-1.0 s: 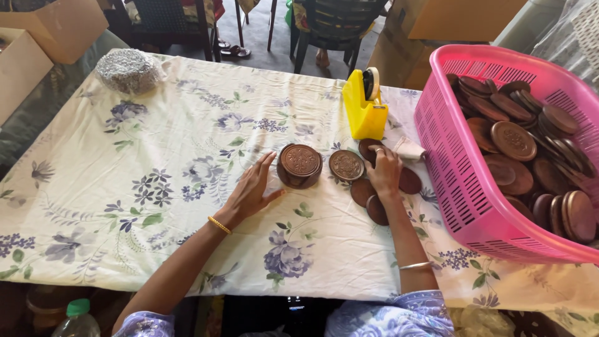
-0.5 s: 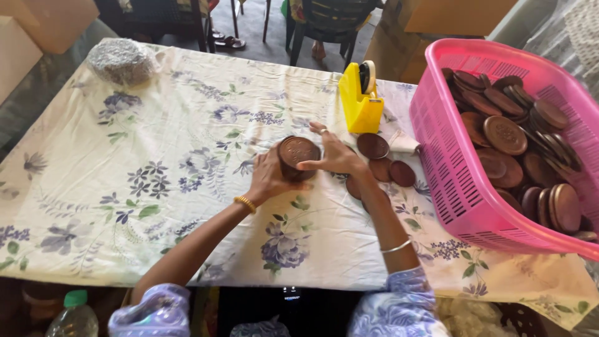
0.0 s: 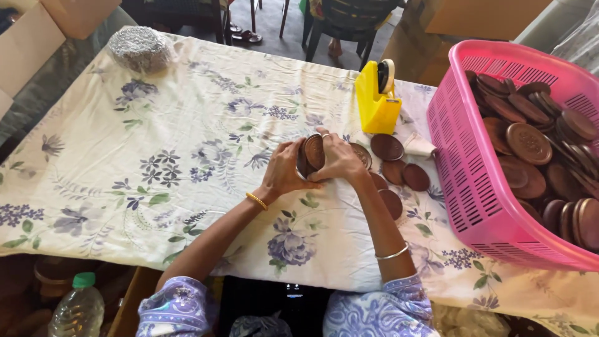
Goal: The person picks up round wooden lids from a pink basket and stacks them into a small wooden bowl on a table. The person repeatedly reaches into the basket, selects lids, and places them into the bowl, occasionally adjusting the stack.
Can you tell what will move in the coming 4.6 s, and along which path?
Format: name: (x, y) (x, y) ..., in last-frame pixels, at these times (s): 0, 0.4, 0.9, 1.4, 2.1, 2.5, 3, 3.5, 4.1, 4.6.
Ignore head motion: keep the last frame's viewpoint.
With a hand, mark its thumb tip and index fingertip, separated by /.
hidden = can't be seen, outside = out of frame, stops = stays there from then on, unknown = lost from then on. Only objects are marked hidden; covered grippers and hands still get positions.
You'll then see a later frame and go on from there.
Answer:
petal-shaped wooden bowl: (305, 166) (307, 163) (307, 162) (278, 137) (279, 138) (271, 132) (269, 128) (271, 121) (297, 142) (325, 178)
stack of carved wooden lids: (314, 154) (317, 152) (324, 148) (314, 155) (317, 158) (317, 158) (317, 158) (312, 154) (310, 160) (261, 156)
olive-brown carved wooden lid: (358, 156) (358, 156) (358, 156) (358, 156) (361, 160) (383, 153) (386, 146) stops
dark carved wooden lid: (387, 147) (387, 147) (387, 147) (387, 147) (387, 147) (417, 151) (409, 136) stops
plain round wooden lid: (389, 204) (389, 204) (389, 204) (389, 204) (389, 204) (389, 204) (434, 222) (413, 213) stops
left hand: (321, 187)/(302, 136) (322, 188)/(305, 136) (318, 183)/(304, 132) (293, 157)/(256, 120) (293, 159)/(257, 120) (289, 149)/(252, 118) (288, 142)/(248, 116) (288, 141)/(247, 108) (304, 167)/(278, 116) (317, 203)/(315, 149)
right hand: (312, 178)/(322, 127) (313, 176)/(322, 125) (321, 171)/(326, 124) (308, 175)/(321, 127) (344, 166)/(349, 148) (353, 152)/(360, 149) (395, 175)/(394, 168) (324, 140)/(326, 141) (302, 174)/(315, 136) (301, 167)/(311, 131)

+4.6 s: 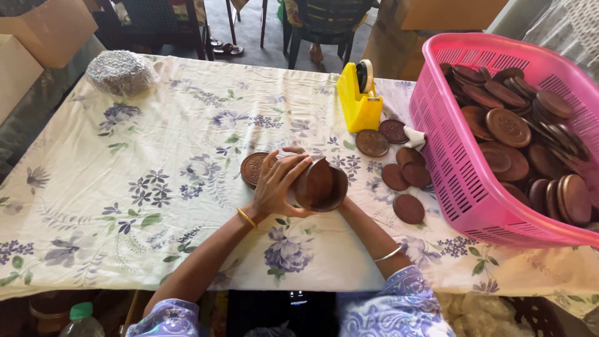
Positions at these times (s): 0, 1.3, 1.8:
petal-shaped wooden bowl: (320, 185) (312, 167) (327, 145)
left hand: (315, 211)/(307, 158) (314, 197)/(295, 147) (272, 190)/(267, 136)
right hand: (295, 175)/(301, 139) (321, 164)/(315, 147) (336, 140)/(344, 135)

